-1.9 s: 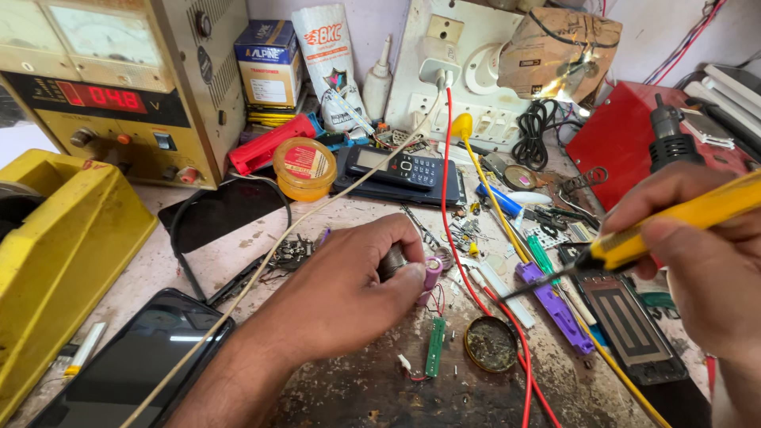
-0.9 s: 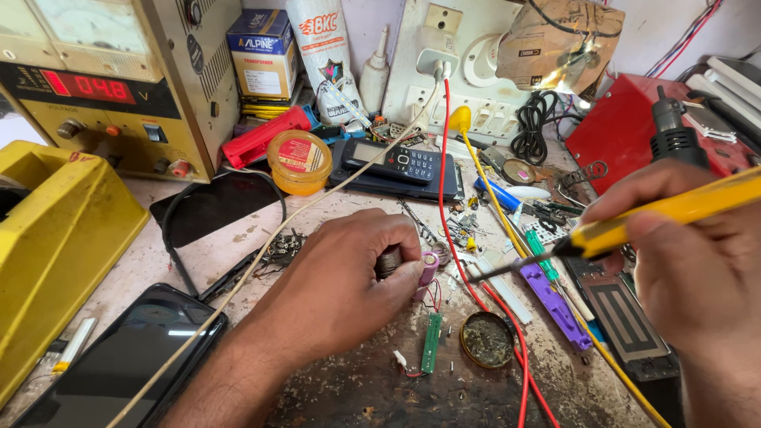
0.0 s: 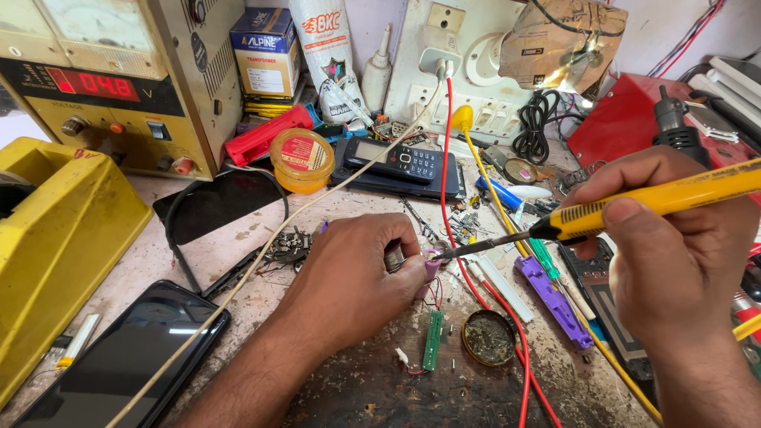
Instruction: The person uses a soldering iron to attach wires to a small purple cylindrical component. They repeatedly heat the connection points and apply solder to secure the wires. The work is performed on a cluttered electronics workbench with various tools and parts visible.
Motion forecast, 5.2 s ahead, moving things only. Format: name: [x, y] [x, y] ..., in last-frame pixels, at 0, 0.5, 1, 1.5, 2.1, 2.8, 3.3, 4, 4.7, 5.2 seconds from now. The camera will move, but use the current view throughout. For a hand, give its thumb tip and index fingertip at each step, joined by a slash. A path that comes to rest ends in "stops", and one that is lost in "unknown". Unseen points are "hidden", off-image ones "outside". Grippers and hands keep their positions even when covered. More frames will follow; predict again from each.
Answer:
yellow soldering iron: [585, 219] [582, 219] [588, 221] [637, 234] [624, 321] [609, 315] [608, 319] [608, 315] [607, 315] [622, 317]
small green circuit board with wires: [433, 340] [433, 340] [433, 340] [447, 334] [446, 326] stops
left hand: [420, 266]/[409, 263] [416, 260]/[407, 259] [385, 261]/[406, 207] [443, 290]/[430, 276] [437, 288]/[433, 271] stops
right hand: [618, 204]/[593, 202] [612, 202]/[585, 196] [617, 207]/[588, 197] [682, 223]/[644, 217] [664, 331]/[634, 304] [650, 326]/[633, 303] [643, 326]/[626, 296] [653, 326]/[633, 304] [647, 324]/[631, 304] [667, 326]/[643, 302]

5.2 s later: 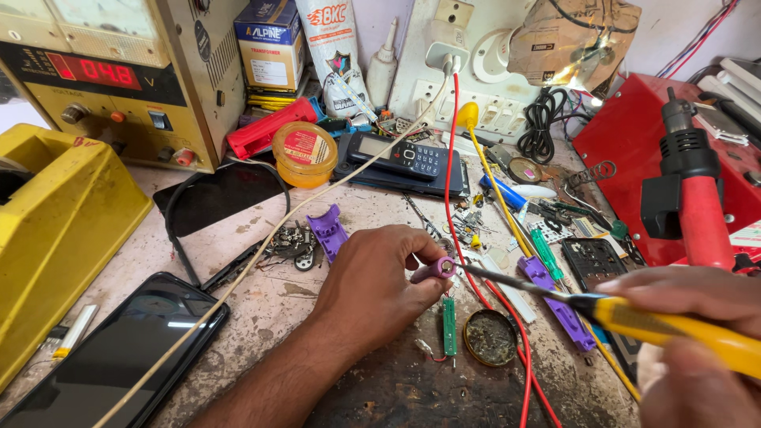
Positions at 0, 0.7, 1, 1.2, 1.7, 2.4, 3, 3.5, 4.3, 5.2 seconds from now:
yellow soldering iron: [633, 322] [559, 247] [571, 250] [582, 249] [566, 251] [676, 250] [670, 179] [649, 188] stops
pinkish-purple cylindrical battery: [434, 271] [473, 277] [485, 274] [493, 276] [474, 288] [450, 308] [481, 306] [473, 323] [462, 331] [465, 325]
small green circuit board with wires: [449, 327] [469, 339] [464, 341] [458, 347] [426, 325] [426, 354] [436, 372] hidden hidden hidden
left hand: [443, 286]/[438, 269] [475, 291]/[479, 263] [474, 287]/[465, 258] [478, 290]/[479, 272] [471, 259]/[478, 254] [457, 273]/[450, 271] [476, 327]/[469, 327] [457, 349]/[445, 349] [437, 334]/[433, 337] [437, 341]/[447, 343]
right hand: [678, 333]/[652, 307] [487, 295]/[531, 256] [496, 301]/[544, 258] [506, 301]/[558, 255] [491, 296]/[538, 250] [630, 255]/[637, 219] [645, 183]/[658, 171] [543, 296]/[549, 277] [481, 307]/[480, 298] [474, 299]/[481, 280]

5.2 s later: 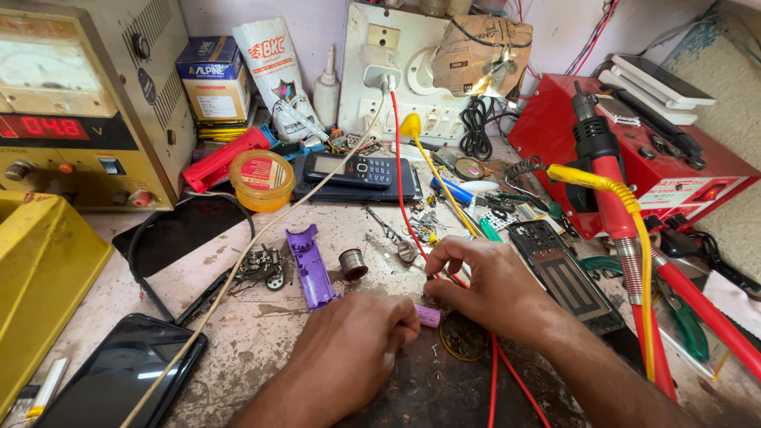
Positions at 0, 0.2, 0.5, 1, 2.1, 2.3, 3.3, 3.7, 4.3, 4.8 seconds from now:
pinkish-purple cylindrical battery: [423, 315] [419, 312] [422, 314] [416, 305] [403, 298] stops
left hand: [399, 333]/[408, 333] [400, 342]/[409, 338] [401, 329]/[404, 328] [403, 325]/[402, 330] [419, 339]/[417, 335] [415, 346]/[413, 343] [415, 353]/[410, 349] [415, 345]/[406, 343] [406, 355]/[406, 337] [402, 358]/[404, 339]
right hand: [428, 291]/[432, 272] [433, 285]/[438, 279] [466, 305]/[463, 296] [444, 370]/[439, 338] [434, 356]/[432, 339] [456, 352]/[448, 334] [438, 348]/[442, 338] [426, 349]/[438, 338] stops

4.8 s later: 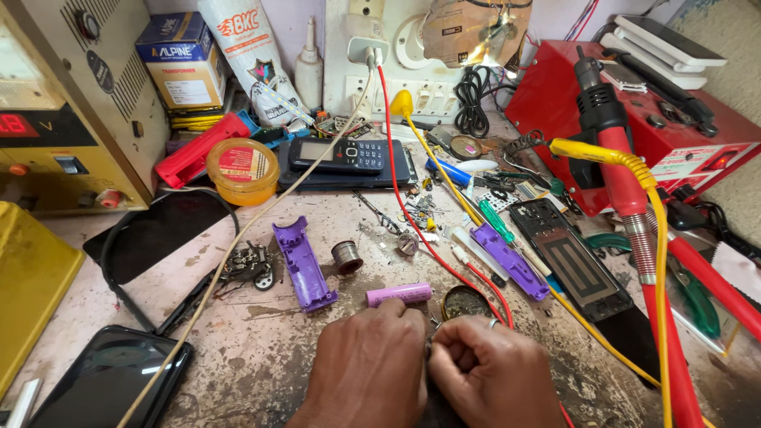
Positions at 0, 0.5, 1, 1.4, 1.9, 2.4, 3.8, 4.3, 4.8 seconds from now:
pinkish-purple cylindrical battery: [398, 294] [398, 294] [398, 294] [398, 294] [398, 294] [398, 294] [415, 290] stops
left hand: [406, 357]/[408, 337] [407, 359]/[404, 345] [407, 355]/[406, 344] [411, 352]/[407, 344] [412, 354]/[408, 346] [420, 348]/[413, 339] [456, 326]/[456, 336] stops
right hand: [436, 349]/[441, 338] [439, 352]/[444, 341] [451, 353]/[450, 336] [446, 348]/[452, 334] [440, 351]/[443, 337] [448, 349]/[452, 338] [477, 328]/[482, 316] [472, 327]/[478, 318] [471, 323]/[476, 321]

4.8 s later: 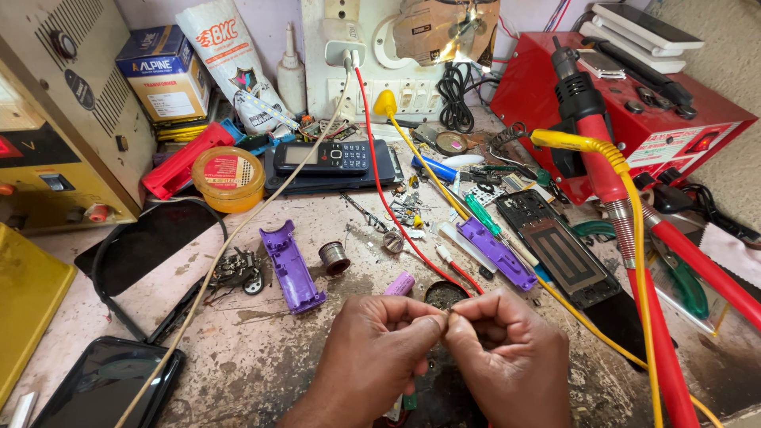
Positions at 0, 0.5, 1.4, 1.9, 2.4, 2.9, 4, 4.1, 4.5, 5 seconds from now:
left hand: [440, 321]/[442, 332] [438, 323]/[442, 329] [440, 324]/[445, 332] [440, 317]/[445, 328] [441, 319]/[444, 329] [437, 313]/[443, 327] [440, 322]/[445, 329] [440, 318]/[447, 331] [439, 317]/[439, 329] [416, 323]/[419, 318]
right hand: [453, 319]/[458, 316] [451, 323]/[453, 317] [454, 326]/[458, 320] [455, 325]/[458, 318] [451, 323]/[458, 319] [451, 325]/[452, 319] [451, 321]/[456, 316] [454, 322]/[455, 317] [495, 295]/[492, 288] [510, 229]/[548, 188]

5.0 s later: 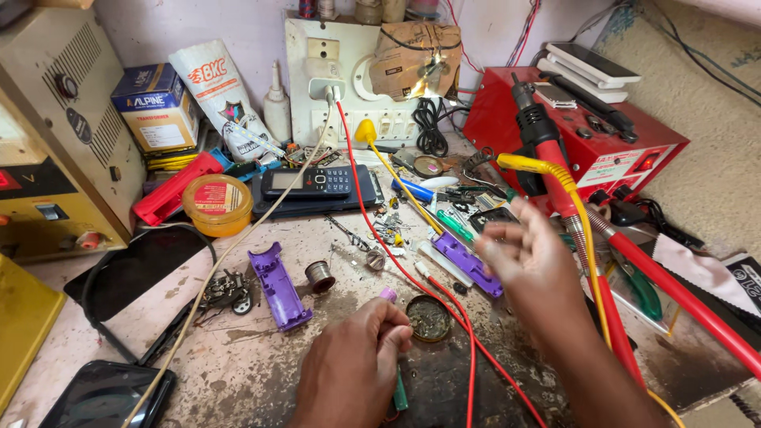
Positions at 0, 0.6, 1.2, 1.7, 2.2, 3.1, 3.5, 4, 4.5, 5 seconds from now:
yellow soldering iron: [508, 160] [541, 172] [521, 285] [528, 289] [506, 302] [501, 305] [497, 310] [495, 313] [502, 328] [541, 303]
pinkish-purple cylindrical battery: [386, 297] [352, 294] [343, 292] stops
small green circuit board with wires: [400, 390] [399, 365] [390, 363] [379, 367] hidden hidden hidden hidden hidden hidden
left hand: [400, 331]/[403, 326] [405, 321]/[403, 318] [396, 325]/[392, 321] [388, 332]/[387, 326] [386, 334]/[386, 334] [374, 344]/[377, 344] [380, 338]/[383, 338] [382, 337]/[380, 342] [385, 335]/[378, 340] [392, 322]/[396, 316]
right hand: [481, 241]/[514, 203] [562, 179]/[558, 184] [537, 272]/[526, 268] [547, 276]/[532, 278] [524, 288]/[516, 283] [525, 307]/[516, 291] [519, 310]/[508, 297] [523, 319]/[509, 296] [529, 335]/[517, 314] [567, 304]/[559, 288]

